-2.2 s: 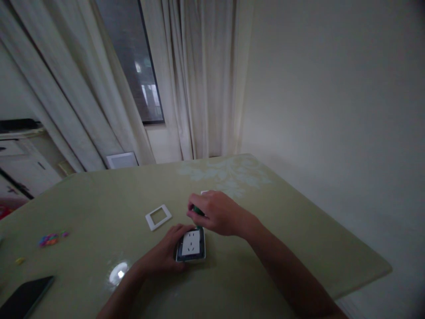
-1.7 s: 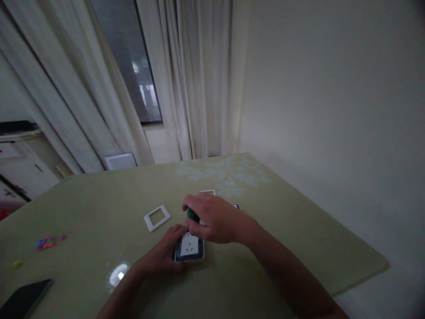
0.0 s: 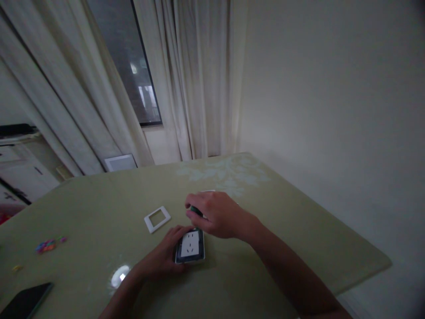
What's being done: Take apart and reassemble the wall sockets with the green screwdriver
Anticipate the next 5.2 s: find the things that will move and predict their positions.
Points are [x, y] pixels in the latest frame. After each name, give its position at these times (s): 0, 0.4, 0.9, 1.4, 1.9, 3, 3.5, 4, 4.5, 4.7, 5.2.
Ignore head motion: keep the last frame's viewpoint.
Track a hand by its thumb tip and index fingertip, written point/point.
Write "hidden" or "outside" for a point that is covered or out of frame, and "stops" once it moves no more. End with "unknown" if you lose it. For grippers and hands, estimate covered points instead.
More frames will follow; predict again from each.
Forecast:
green screwdriver: [196, 212] [194, 213] [197, 214] [197, 212] [194, 210] [193, 210] [194, 210] [195, 207] [201, 202] [202, 199] [193, 203]
left hand: [181, 267]/[194, 228] [184, 266]/[193, 228] [188, 239]/[191, 225] [202, 232]/[199, 232] [203, 235]/[199, 232] [202, 235]/[198, 230] [204, 234]/[199, 231] [196, 233]/[196, 230] [198, 240]/[201, 234] [197, 232]/[199, 232] [158, 213]/[157, 217]
right hand: [188, 215]/[189, 210] [188, 219]/[184, 208] [185, 222]/[179, 210] [183, 221]/[182, 203] [182, 219]/[183, 204] [182, 218]/[182, 202] [183, 216]/[182, 201] [185, 211]/[182, 197] [190, 201]/[187, 186] [193, 196]/[190, 183] [182, 202]/[181, 189]

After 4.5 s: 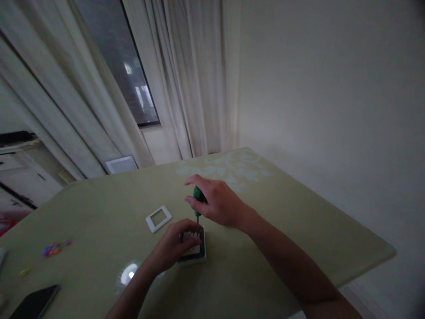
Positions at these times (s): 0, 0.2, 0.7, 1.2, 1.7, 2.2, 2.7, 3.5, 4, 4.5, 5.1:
green screwdriver: [199, 200] [199, 197] [190, 201] [181, 211] [179, 215] [176, 216] [179, 217] stops
left hand: [198, 238]/[201, 231] [198, 230]/[200, 229] [159, 213]/[158, 217] [180, 255]/[184, 226] [184, 267]/[189, 231] [187, 265]/[192, 229] [189, 266]/[193, 230] [188, 267]/[191, 233] [189, 268]/[193, 229] stops
right hand: [187, 200]/[183, 185] [189, 195]/[186, 182] [178, 201]/[178, 188] [170, 211]/[168, 199] [173, 220]/[164, 209] [166, 225]/[171, 215] [170, 217]/[173, 212] [168, 223]/[174, 219] [173, 220]/[176, 213] [174, 220]/[175, 217] [171, 224]/[176, 217]

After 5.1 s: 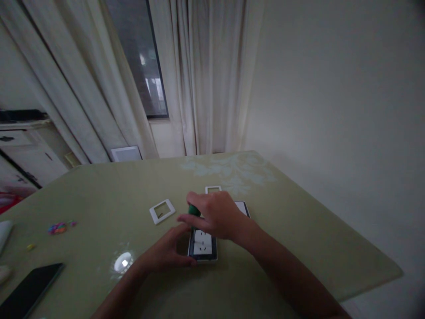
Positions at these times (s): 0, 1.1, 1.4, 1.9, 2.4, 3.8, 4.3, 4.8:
left hand: [194, 263]/[200, 227] [194, 232]/[192, 236] [195, 233]/[192, 234] [195, 233]/[193, 235] [197, 233]/[192, 234] [192, 248]/[192, 235] [191, 254]/[191, 234] [191, 254]/[194, 234]
right hand: [183, 218]/[188, 211] [181, 221]/[177, 200] [181, 222]/[175, 202] [180, 222]/[175, 201] [181, 223]/[175, 200] [181, 213]/[177, 195] [182, 222]/[171, 204] [184, 216]/[174, 200]

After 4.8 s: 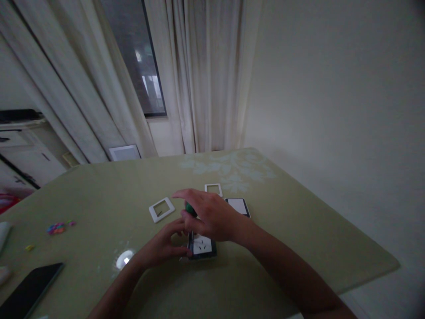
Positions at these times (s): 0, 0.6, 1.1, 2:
left hand: [190, 251]/[193, 232] [192, 238]/[194, 237] [192, 235]/[194, 239] [193, 261]/[197, 220]
right hand: [181, 214]/[172, 199] [184, 224]/[168, 205] [187, 219]/[172, 200] [188, 216]/[173, 199]

